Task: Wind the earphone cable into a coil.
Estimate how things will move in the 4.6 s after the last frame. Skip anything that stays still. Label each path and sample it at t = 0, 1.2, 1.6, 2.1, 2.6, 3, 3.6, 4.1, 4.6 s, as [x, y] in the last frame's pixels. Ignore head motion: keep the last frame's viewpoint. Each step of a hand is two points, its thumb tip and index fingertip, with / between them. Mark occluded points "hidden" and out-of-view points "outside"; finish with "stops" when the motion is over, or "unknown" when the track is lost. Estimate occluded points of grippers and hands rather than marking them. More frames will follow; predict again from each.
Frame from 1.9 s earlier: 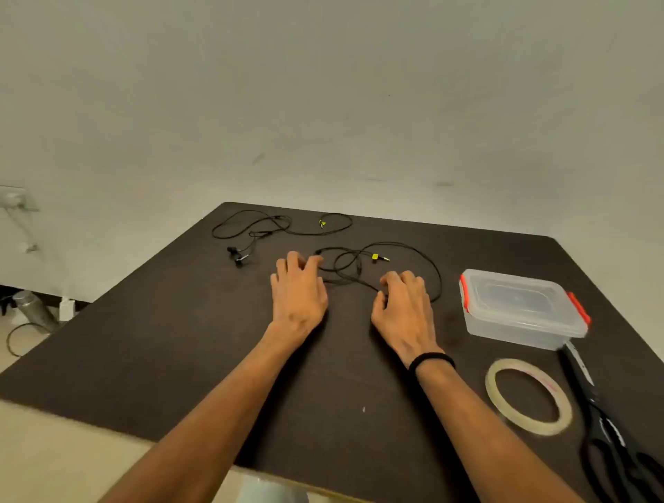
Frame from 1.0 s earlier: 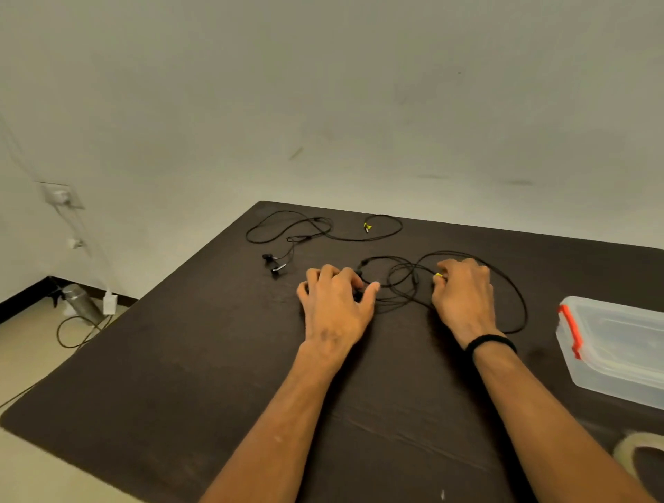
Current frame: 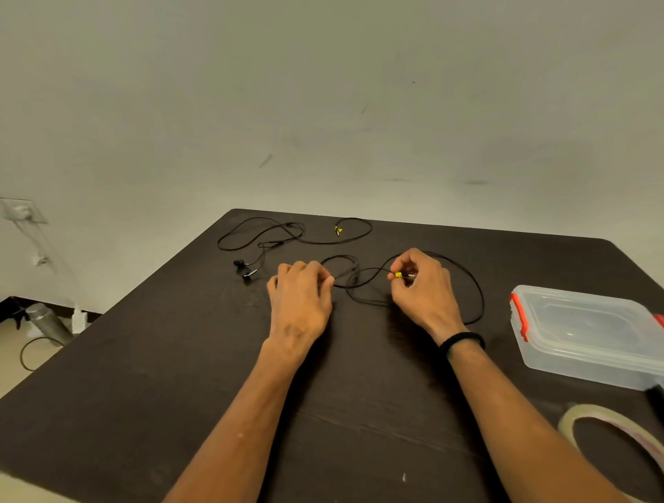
black wired earphones with yellow tag: [360, 278] [395, 332] [382, 383] [380, 398] [382, 405] [383, 404] [383, 385] [386, 398] [406, 390]
left hand: [329, 278]/[327, 280] [409, 352]/[405, 361] [383, 231]/[358, 276] [400, 287]/[404, 278] [393, 285]/[397, 281] [383, 280]/[400, 280] [312, 221]/[334, 237] [406, 281]/[406, 285] [348, 254]/[343, 227]
right hand: [399, 278]/[395, 274] [432, 321]/[411, 310] [440, 286]/[438, 277] [420, 282]/[414, 276] [415, 288]/[409, 283] [422, 281]/[417, 284] [433, 270]/[428, 278] [420, 272]/[412, 282] [422, 272]/[417, 283]

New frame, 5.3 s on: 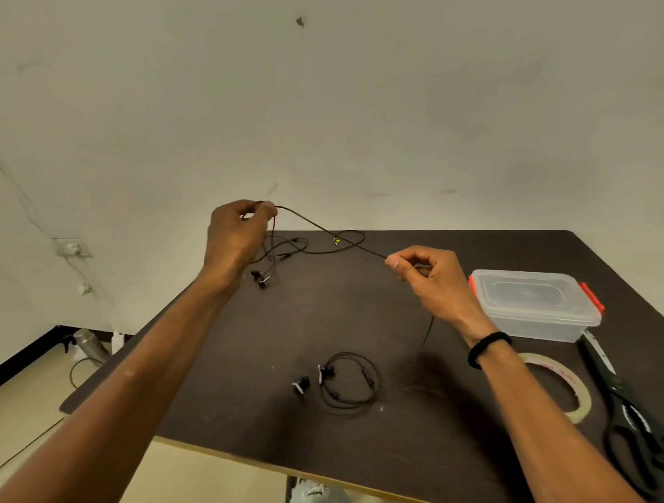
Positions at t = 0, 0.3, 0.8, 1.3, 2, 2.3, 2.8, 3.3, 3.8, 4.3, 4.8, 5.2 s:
black wired earphones with yellow tag: [363, 363] [393, 311] [302, 154] [360, 294] [287, 209] [325, 296] [277, 283] [254, 306] [289, 322] [329, 320] [353, 324] [393, 295]
left hand: [270, 201]/[274, 209] [317, 207]/[321, 201] [200, 103]/[225, 129] [321, 206]/[327, 217] [199, 170]/[198, 174] [333, 222]/[339, 234] [262, 202]/[268, 233] [226, 205]/[238, 230] [272, 238]/[270, 256] [322, 229]/[327, 213] [384, 254]/[391, 246] [384, 263]/[385, 259]
right hand: [392, 258]/[387, 264] [354, 207]/[352, 218] [344, 163]/[340, 179] [329, 201]/[329, 217] [362, 215]/[363, 232] [339, 212]/[340, 230] [362, 231]/[363, 246] [401, 249]/[400, 262] [385, 280]/[383, 288] [370, 231]/[366, 251] [391, 260]/[389, 254] [389, 280]/[382, 288]

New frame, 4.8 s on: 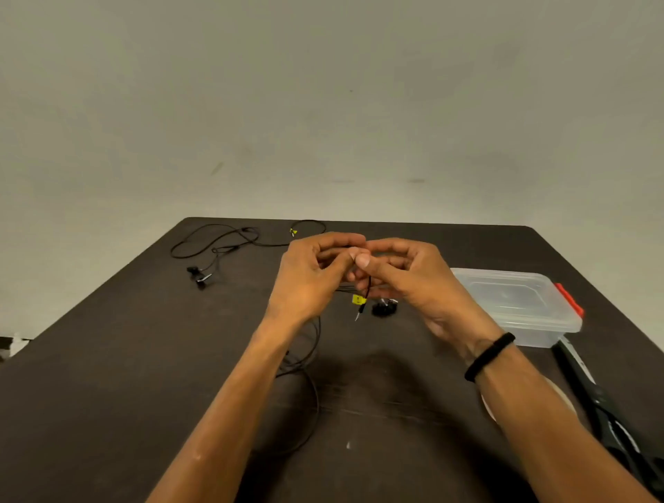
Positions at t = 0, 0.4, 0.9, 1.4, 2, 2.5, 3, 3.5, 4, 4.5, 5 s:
black wired earphones with yellow tag: [314, 337] [363, 300] [297, 306] [391, 302] [341, 338] [356, 327] [382, 285] [374, 279] [359, 293] [357, 299] [366, 287]
left hand: [353, 251]/[361, 241] [353, 262]/[354, 256] [371, 278]/[374, 271] [399, 306]/[390, 310] [358, 265]/[342, 271] [342, 261]/[341, 275] [385, 297]/[371, 308] [368, 270]/[354, 277] [346, 256]/[338, 263] [337, 251]/[335, 261] [356, 275]/[357, 302]
right hand: [362, 258]/[359, 251] [359, 282]/[350, 292] [396, 236]/[377, 237] [401, 235]/[375, 248] [364, 276]/[350, 299] [354, 288]/[334, 286] [406, 237]/[404, 222] [393, 261]/[378, 255] [368, 278]/[352, 297] [355, 281]/[341, 288] [376, 254]/[368, 250]

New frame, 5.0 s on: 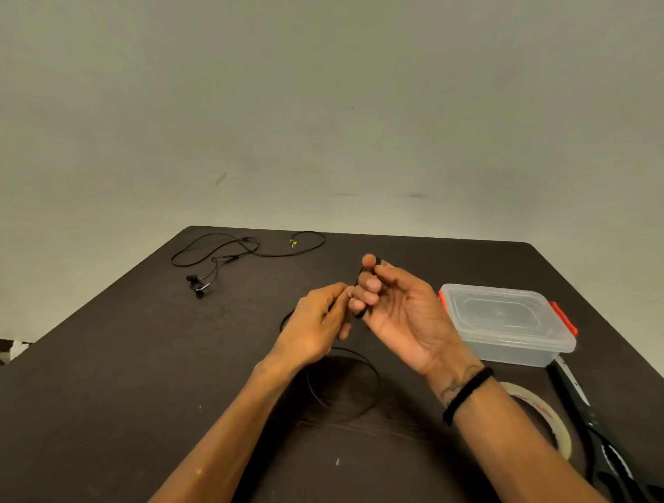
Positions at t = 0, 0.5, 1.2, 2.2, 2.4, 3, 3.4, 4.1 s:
black wired earphones with yellow tag: [360, 301] [374, 313] [338, 296] [403, 290] [391, 296] [370, 328] [364, 302] [355, 303]
left hand: [351, 288]/[351, 315] [376, 311]/[356, 331] [321, 257]/[321, 282] [386, 323]/[365, 337] [375, 300]/[359, 317] [357, 281]/[353, 295] [343, 272]/[339, 286] [344, 273]/[343, 296]
right hand: [370, 269]/[362, 264] [383, 271]/[368, 264] [348, 298]/[342, 326] [438, 243]/[394, 255] [408, 245]/[368, 268] [368, 266]/[358, 300] [374, 261]/[347, 313] [391, 247]/[358, 293]

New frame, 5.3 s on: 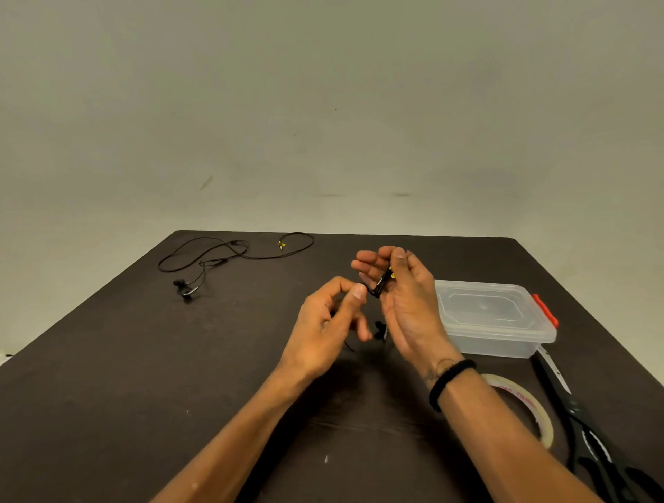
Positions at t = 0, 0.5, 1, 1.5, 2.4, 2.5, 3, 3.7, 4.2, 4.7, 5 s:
black wired earphones with yellow tag: [383, 283] [347, 300] [332, 313] [335, 296] [385, 275] [384, 277] [351, 296] [339, 311] [351, 300] [342, 302] [341, 304]
left hand: [363, 286]/[365, 302] [331, 266]/[335, 297] [323, 267]/[310, 305] [325, 268]/[331, 307] [360, 313]/[354, 309] [361, 310]/[356, 306] [351, 290]/[347, 277] [334, 266]/[350, 297] [338, 282]/[354, 299] [342, 280]/[346, 267] [335, 274]/[342, 273]
right hand: [397, 249]/[378, 253] [345, 272]/[334, 293] [329, 290]/[324, 321] [350, 272]/[344, 286] [396, 246]/[381, 243] [393, 249]/[375, 247] [355, 277]/[340, 294] [342, 288]/[346, 303] [351, 274]/[342, 287] [346, 277]/[342, 296] [342, 281]/[338, 304]

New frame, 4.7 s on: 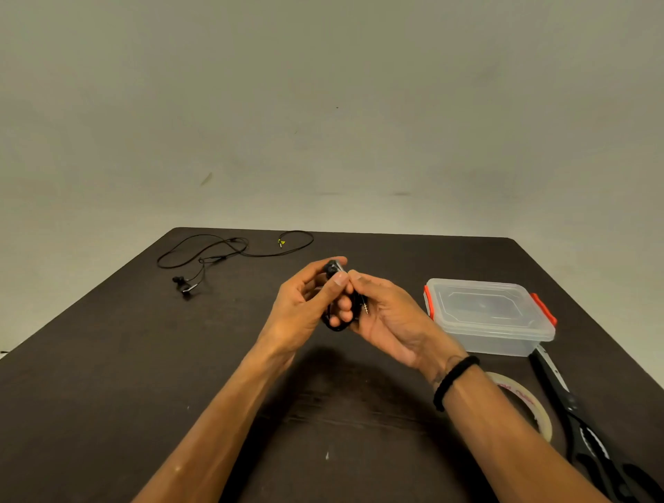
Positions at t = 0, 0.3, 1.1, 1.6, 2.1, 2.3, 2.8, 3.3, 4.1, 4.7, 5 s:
black wired earphones with yellow tag: [343, 299] [342, 301] [335, 299] [345, 286] [340, 291] [334, 288] [330, 298] [334, 296] [328, 308] [340, 297] [340, 299]
left hand: [343, 277]/[347, 264] [337, 271]/[343, 270] [331, 272]/[339, 280] [339, 286]/[341, 293] [341, 295]/[345, 296] [330, 281]/[333, 282] [317, 269]/[322, 301] [326, 271]/[322, 300] [325, 271]/[320, 301] [335, 294]/[340, 283] [332, 300]/[338, 273]
right hand: [347, 273]/[344, 292] [343, 278]/[339, 300] [342, 281]/[334, 298] [352, 267]/[347, 287] [352, 279]/[347, 299] [347, 281]/[337, 297] [338, 292]/[326, 290] [348, 285]/[347, 277] [337, 300]/[338, 293] [346, 296]/[347, 274] [348, 292]/[350, 279]

